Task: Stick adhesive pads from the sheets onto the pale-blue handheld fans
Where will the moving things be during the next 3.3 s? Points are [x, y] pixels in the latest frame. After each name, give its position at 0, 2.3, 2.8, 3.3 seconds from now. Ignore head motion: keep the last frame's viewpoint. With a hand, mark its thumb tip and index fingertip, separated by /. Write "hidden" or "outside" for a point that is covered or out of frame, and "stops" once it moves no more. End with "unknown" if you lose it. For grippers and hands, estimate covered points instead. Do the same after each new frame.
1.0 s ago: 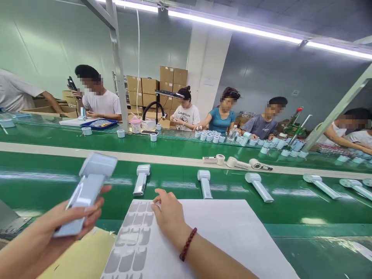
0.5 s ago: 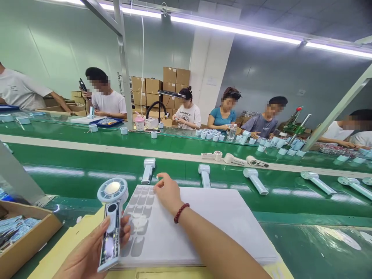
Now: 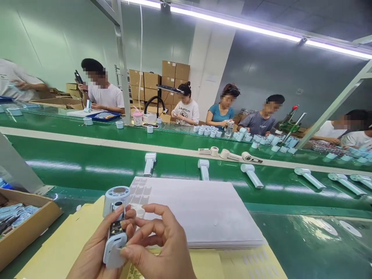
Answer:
pale-blue handheld fan: [116, 223] hidden hidden [132, 232]
small clear printed label: hidden [148, 268] [135, 276] [127, 271]
right hand: [112, 259]/[139, 213] [153, 273]/[147, 278] outside/[141, 277] [130, 268]/[133, 268]

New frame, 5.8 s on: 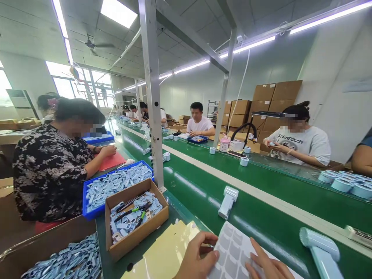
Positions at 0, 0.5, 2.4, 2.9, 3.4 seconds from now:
pale-blue handheld fan: [165, 157] [165, 157] [205, 182] [207, 249] hidden
gray adhesive film pad: hidden hidden [247, 249] outside outside
left hand: [220, 254]/[217, 243] [219, 245]/[217, 239] [208, 182]/[217, 187] [220, 254]/[227, 243] unknown

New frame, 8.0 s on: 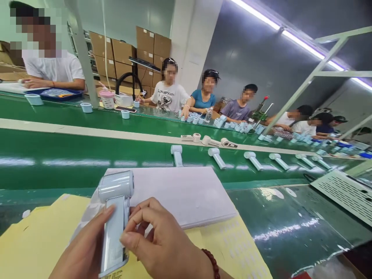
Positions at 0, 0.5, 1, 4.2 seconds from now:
pale-blue handheld fan: [116, 219] [113, 214] [115, 212] [120, 151]
left hand: [114, 211]/[116, 202] [121, 204]/[121, 195] [123, 203]/[123, 194] unknown
right hand: [121, 245]/[123, 241] [115, 242]/[118, 242] [117, 239]/[120, 240] [94, 226]/[122, 179]

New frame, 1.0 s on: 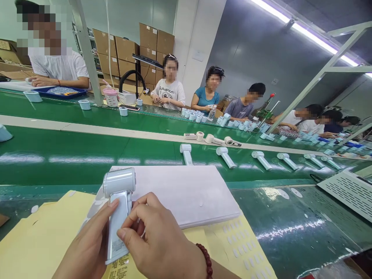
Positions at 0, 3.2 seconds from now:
pale-blue handheld fan: [119, 212] [123, 150]
right hand: [121, 237]/[124, 238] [98, 225]/[125, 178]

